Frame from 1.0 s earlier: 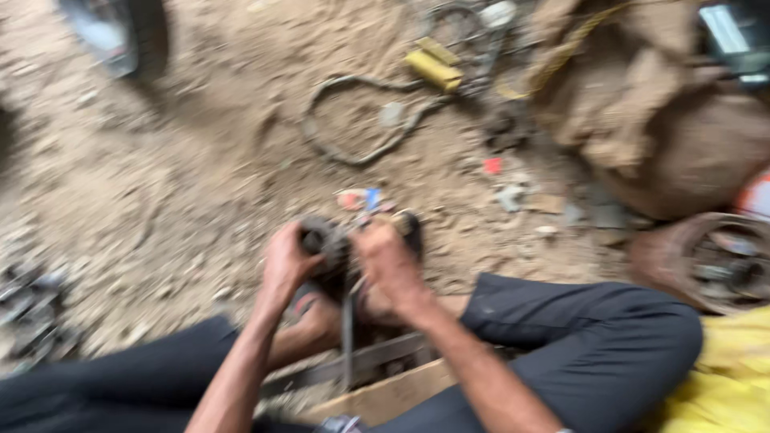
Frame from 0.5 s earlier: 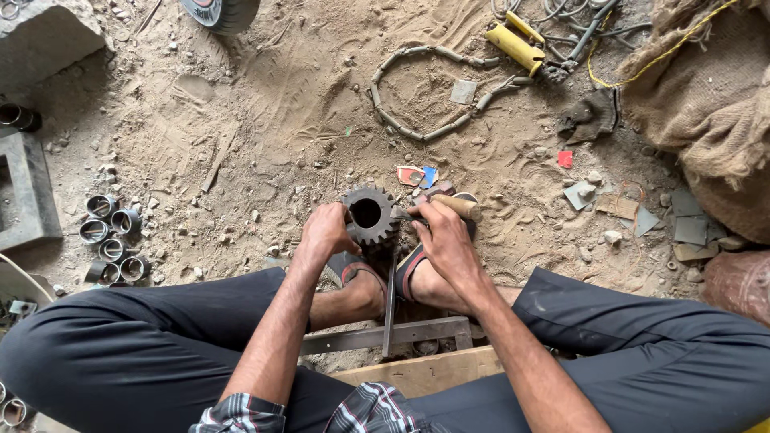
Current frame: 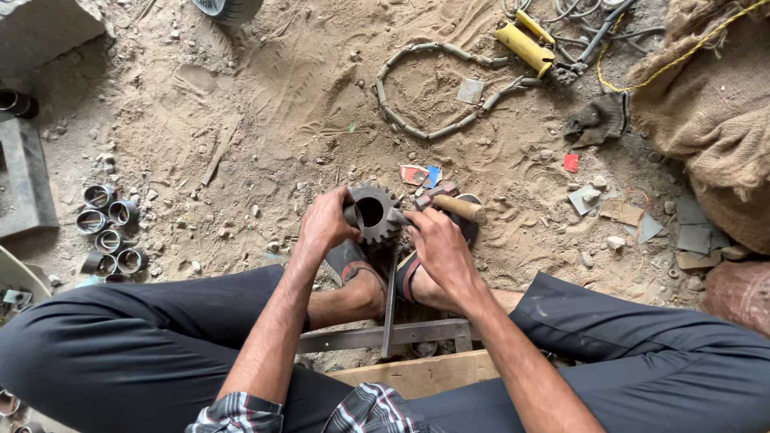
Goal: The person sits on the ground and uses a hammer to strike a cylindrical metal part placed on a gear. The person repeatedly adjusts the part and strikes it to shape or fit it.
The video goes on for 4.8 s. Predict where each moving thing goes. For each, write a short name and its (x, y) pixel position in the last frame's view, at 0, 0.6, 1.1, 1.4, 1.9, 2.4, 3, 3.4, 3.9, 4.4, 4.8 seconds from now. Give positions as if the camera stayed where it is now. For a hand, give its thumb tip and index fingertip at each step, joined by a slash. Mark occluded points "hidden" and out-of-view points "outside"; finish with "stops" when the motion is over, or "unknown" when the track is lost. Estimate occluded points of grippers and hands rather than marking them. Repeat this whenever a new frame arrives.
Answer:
flat metal file: (403, 219) (399, 216) (398, 222) (405, 202) (398, 208) (398, 222) (398, 215) (400, 229) (403, 220) (410, 225) (405, 214)
left hand: (359, 239)/(348, 205) (385, 228)/(371, 192) (378, 221)/(372, 197) (382, 226)/(373, 198) (386, 224)/(370, 197) (384, 231)/(374, 202) (387, 224)/(372, 204) (387, 238)/(374, 209) (389, 230)/(377, 202) (392, 236)/(383, 205) (390, 225)/(376, 205)
right hand: (408, 229)/(405, 214) (411, 231)/(403, 214) (412, 236)/(396, 214) (421, 222)/(405, 196) (420, 228)/(403, 203) (416, 240)/(399, 220) (424, 243)/(400, 212) (413, 241)/(398, 225) (429, 246)/(404, 214) (423, 249)/(411, 221) (426, 253)/(405, 213)

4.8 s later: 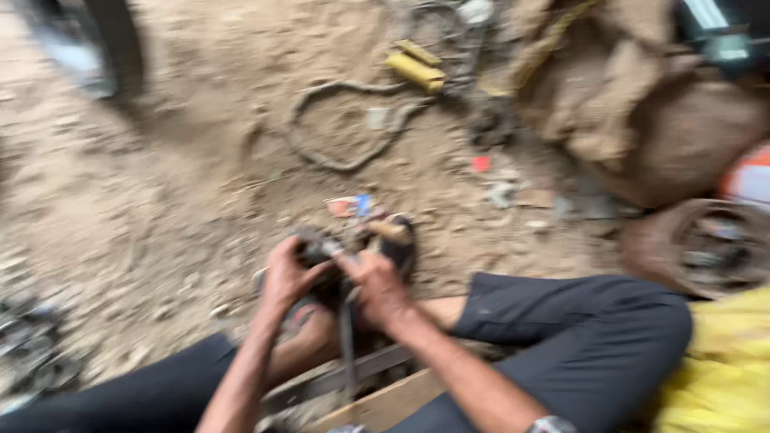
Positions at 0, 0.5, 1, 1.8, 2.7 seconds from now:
right hand: (367, 284)/(337, 252) (352, 273)/(334, 261) (360, 276)/(329, 252) (365, 286)/(341, 261) (370, 286)/(343, 260)

